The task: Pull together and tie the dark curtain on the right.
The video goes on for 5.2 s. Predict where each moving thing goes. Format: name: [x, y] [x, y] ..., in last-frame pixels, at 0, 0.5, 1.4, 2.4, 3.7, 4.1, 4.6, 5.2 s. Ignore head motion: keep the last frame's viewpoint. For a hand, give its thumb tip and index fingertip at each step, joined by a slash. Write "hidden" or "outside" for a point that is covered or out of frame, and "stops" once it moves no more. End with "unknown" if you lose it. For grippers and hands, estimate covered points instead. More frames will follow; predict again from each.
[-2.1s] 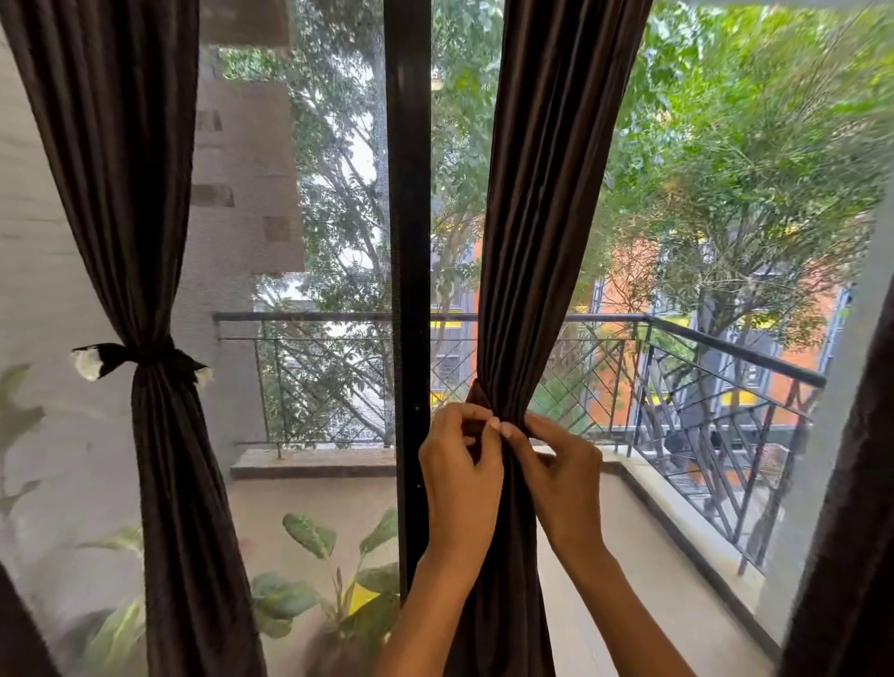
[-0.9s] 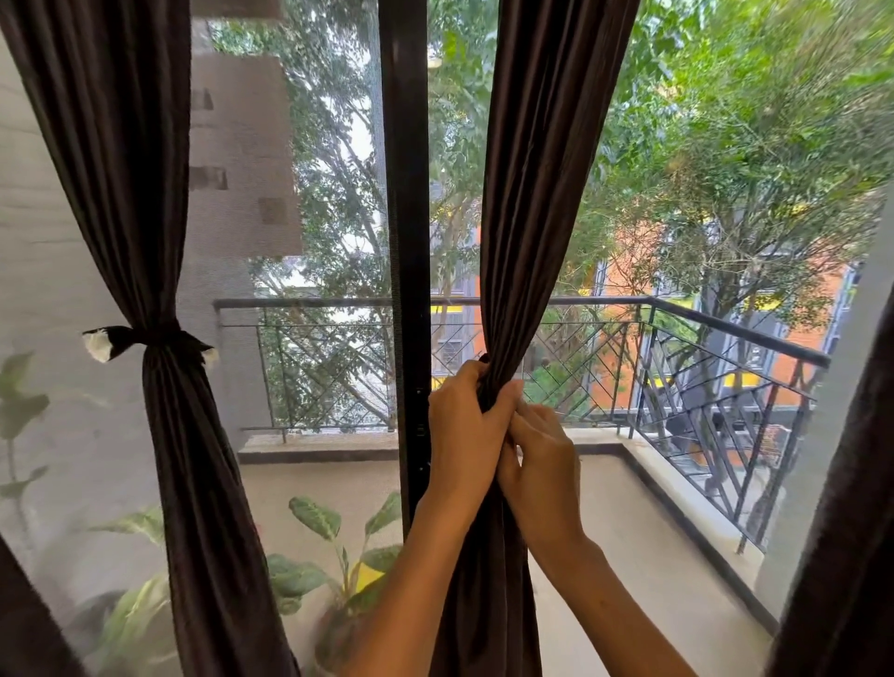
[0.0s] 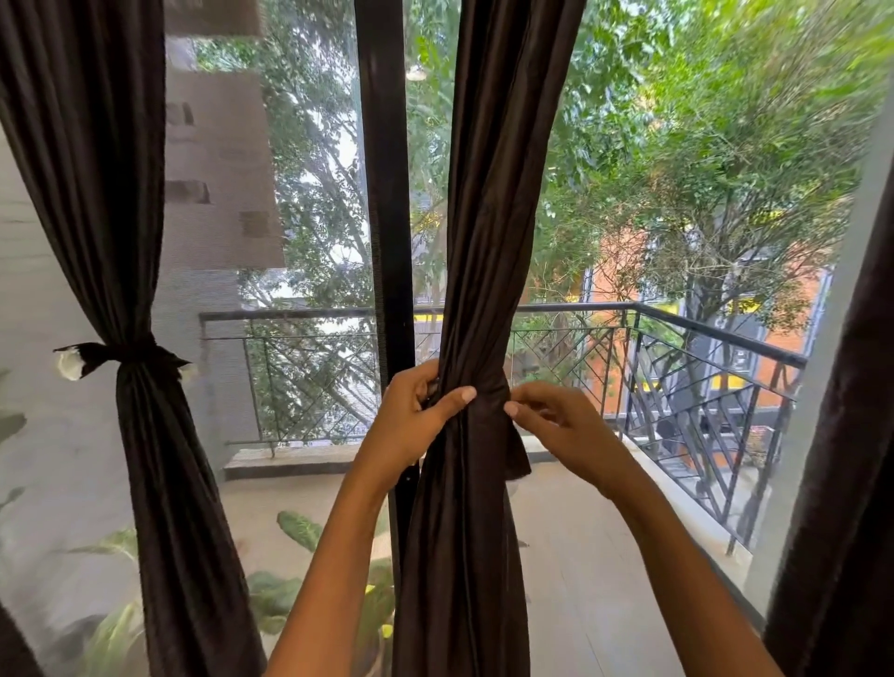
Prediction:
dark brown curtain: [482, 314] [489, 311] [494, 304] [513, 303] [517, 308] [518, 304] [520, 305] [533, 299]
dark fabric curtain tieback: [482, 395] [485, 394] [454, 396] [523, 399] [516, 407] [517, 397] [504, 398] [523, 384]
left hand: [474, 386]/[481, 362] [478, 390]/[487, 381] [475, 387]/[467, 372] [500, 389]/[501, 381] [500, 395]/[498, 395] [498, 384]/[498, 381] [470, 384]/[451, 402] [514, 385]/[493, 397]
right hand: [505, 403]/[495, 401] [502, 411]/[485, 379] [480, 424]/[453, 378] [552, 401]/[521, 384] [498, 419]/[515, 406] [503, 405]/[511, 406] [530, 409]/[540, 408] [544, 390]/[539, 379]

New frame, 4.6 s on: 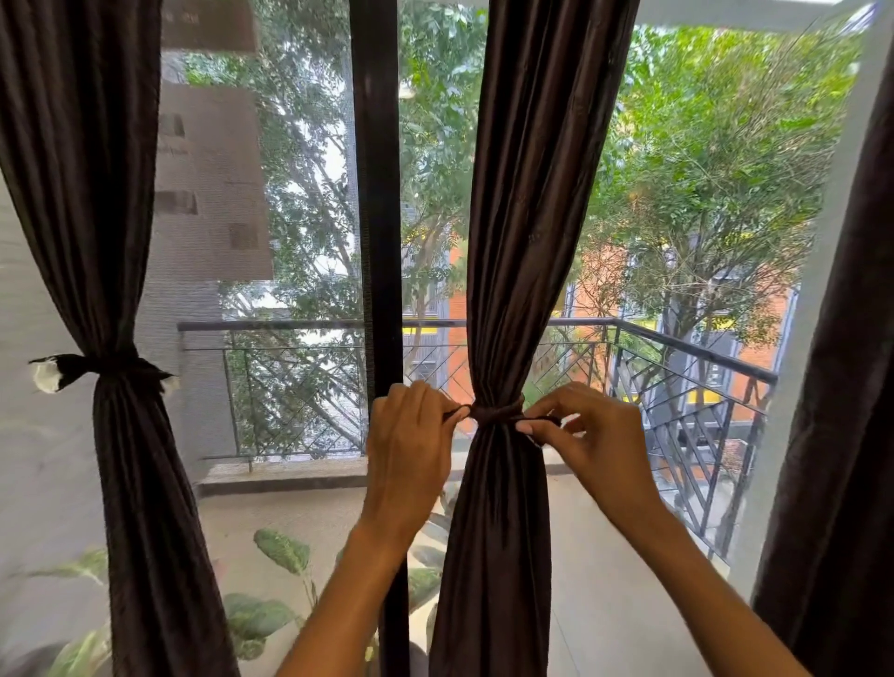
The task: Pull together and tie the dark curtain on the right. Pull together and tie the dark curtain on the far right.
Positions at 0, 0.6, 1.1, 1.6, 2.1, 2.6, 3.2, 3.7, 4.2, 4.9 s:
dark brown curtain: [508, 321] [520, 317] [521, 318] outside stops
dark brown curtain: [841, 405] [841, 405] [841, 405] [841, 405] [841, 405] [841, 405] outside outside [856, 10] outside
dark fabric curtain tieback: [496, 413] [509, 408] [506, 407] [492, 389] stops
left hand: [461, 399]/[442, 417] [504, 401]/[483, 412] [503, 398]/[496, 397] [590, 380]/[574, 353] outside outside outside outside outside outside
right hand: [519, 424]/[529, 423] [532, 405]/[528, 395] [507, 401]/[514, 396] [611, 405]/[609, 393] outside outside outside outside outside outside

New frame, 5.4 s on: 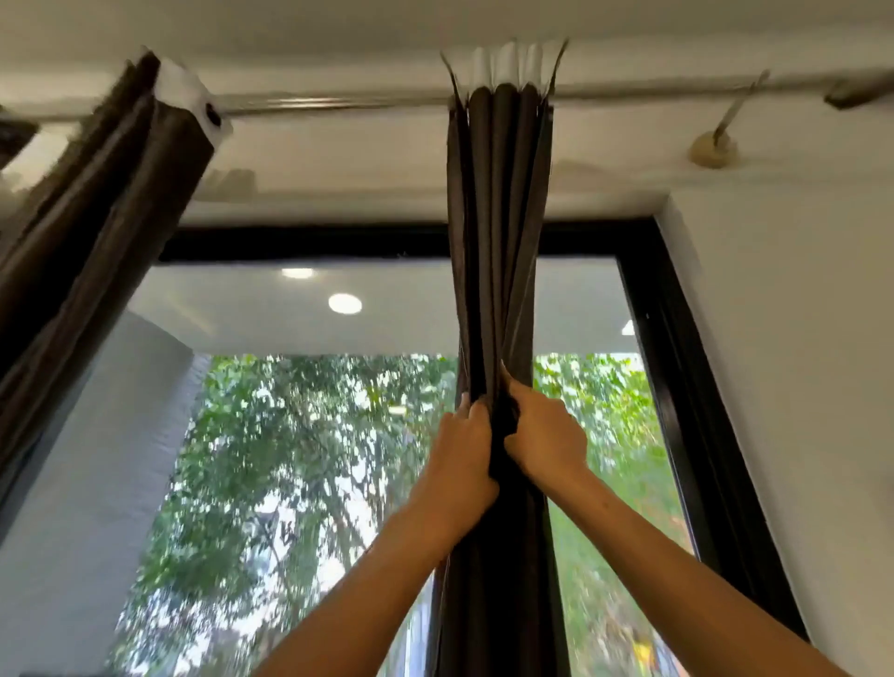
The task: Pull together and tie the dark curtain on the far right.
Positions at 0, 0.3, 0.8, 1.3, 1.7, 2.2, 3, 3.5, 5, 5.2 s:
dark brown curtain: [500, 405] [507, 590] outside outside outside outside outside outside outside outside
left hand: [482, 458]/[498, 404] [496, 659]/[503, 639] outside outside unknown
right hand: [509, 420]/[490, 346] [525, 652]/[497, 565] outside outside unknown

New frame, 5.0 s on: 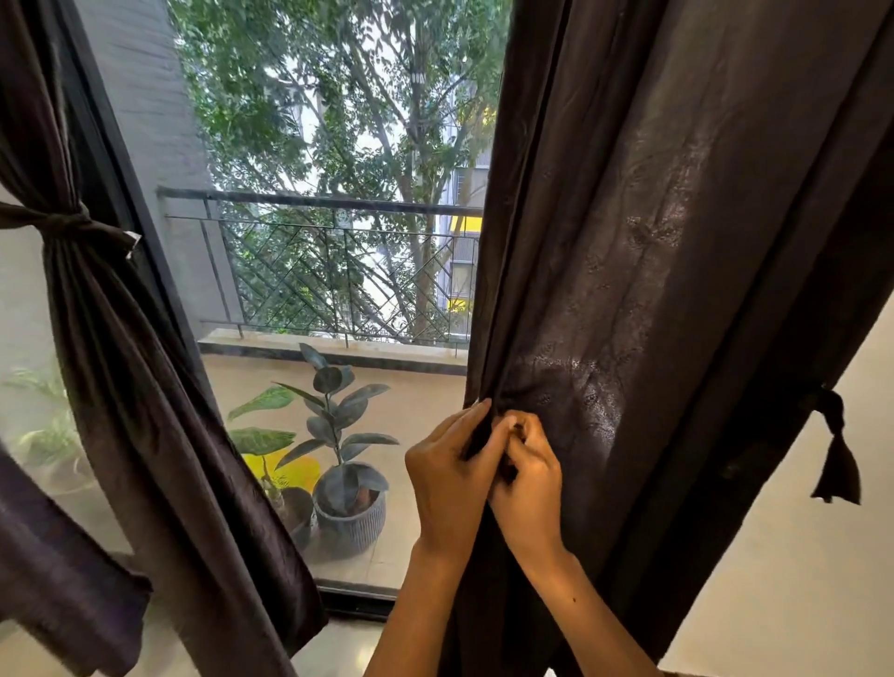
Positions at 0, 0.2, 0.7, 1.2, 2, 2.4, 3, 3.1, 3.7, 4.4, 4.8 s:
dark brown curtain: [636, 314] [632, 313] [627, 319] [627, 322] [631, 321] [629, 319] [618, 318] [624, 320] [619, 311] [586, 304] [594, 303]
left hand: [499, 420]/[490, 399] [481, 412]/[484, 395] [492, 426]/[500, 404] [494, 413]/[498, 407] [496, 414]/[498, 404] [488, 412]/[484, 412] [490, 411]/[493, 400] [490, 411]/[490, 407] [474, 415]/[486, 398] [494, 415]/[495, 400] [484, 420]/[492, 395]
right hand: [484, 448]/[480, 425] [529, 419]/[554, 379] [508, 432]/[508, 411] [547, 420]/[568, 386] [520, 412]/[547, 378] [533, 410]/[542, 407] [525, 413]/[592, 372] [525, 405]/[586, 368] [535, 402]/[555, 404] [541, 405]/[566, 369] [538, 426]/[543, 438]

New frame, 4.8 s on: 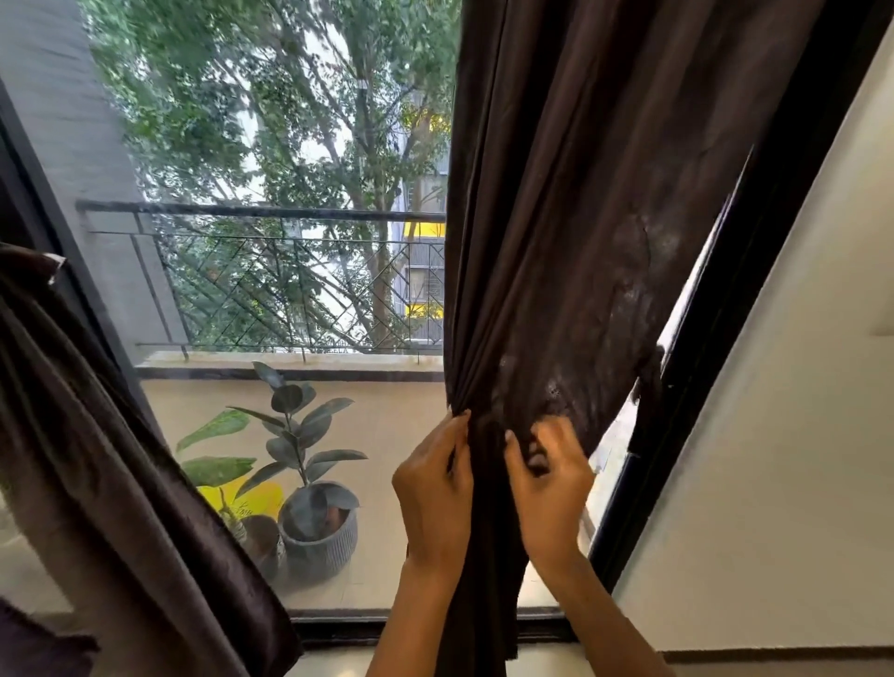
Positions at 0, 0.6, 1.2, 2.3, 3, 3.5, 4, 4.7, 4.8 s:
dark brown curtain: [559, 307] [571, 312] [567, 311] [526, 302] [512, 302] [525, 298] [538, 294] stops
dark fabric curtain tieback: [650, 391] [650, 391] [650, 391] [650, 391] [650, 391] [553, 399] [525, 395] [504, 442] [489, 436]
left hand: [460, 432]/[466, 406] [469, 430]/[480, 413] [476, 437]/[478, 415] [483, 437]/[486, 413] [478, 421]/[477, 423] [490, 433]/[488, 413] [511, 443]/[518, 431] [516, 435]/[509, 431] [507, 437]/[506, 421]
right hand: [513, 433]/[519, 445] [513, 413]/[566, 370] [480, 463]/[481, 426] [504, 437]/[509, 399] [528, 400]/[575, 366] [542, 386]/[535, 361] [507, 376]/[507, 393] [525, 429]/[529, 392] [518, 423]/[536, 387]

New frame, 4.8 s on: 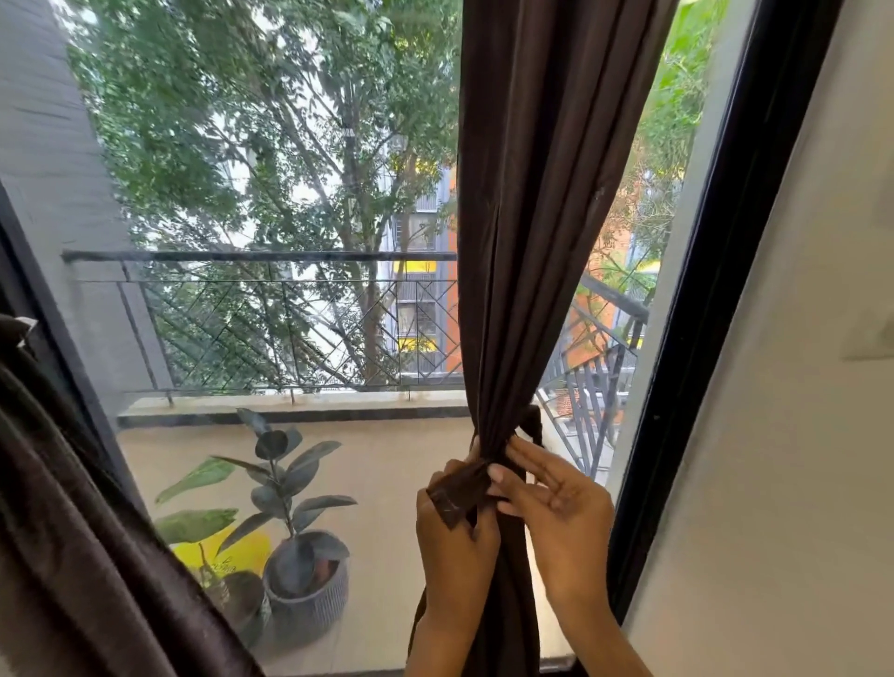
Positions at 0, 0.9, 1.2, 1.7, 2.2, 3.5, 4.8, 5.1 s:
dark brown curtain: [510, 342] [532, 340] [533, 340] [542, 346] [504, 343] [507, 340] [533, 330] [520, 328]
dark fabric curtain tieback: [468, 486] [494, 462] [499, 450] [509, 462] [488, 461] [501, 452] [524, 439] [500, 422]
left hand: [488, 485]/[487, 468] [464, 442]/[462, 392] [457, 441]/[464, 443] [478, 445]/[487, 435] [464, 462]/[480, 438] [475, 421]/[477, 418] [501, 413]/[493, 414] [475, 404]/[471, 407]
right hand: [496, 472]/[512, 433] [513, 446]/[503, 437] [519, 435]/[523, 432] [533, 445]/[529, 432] [509, 451]/[529, 463] [523, 441]/[506, 428] [524, 441]/[527, 427] [529, 431]/[527, 425]

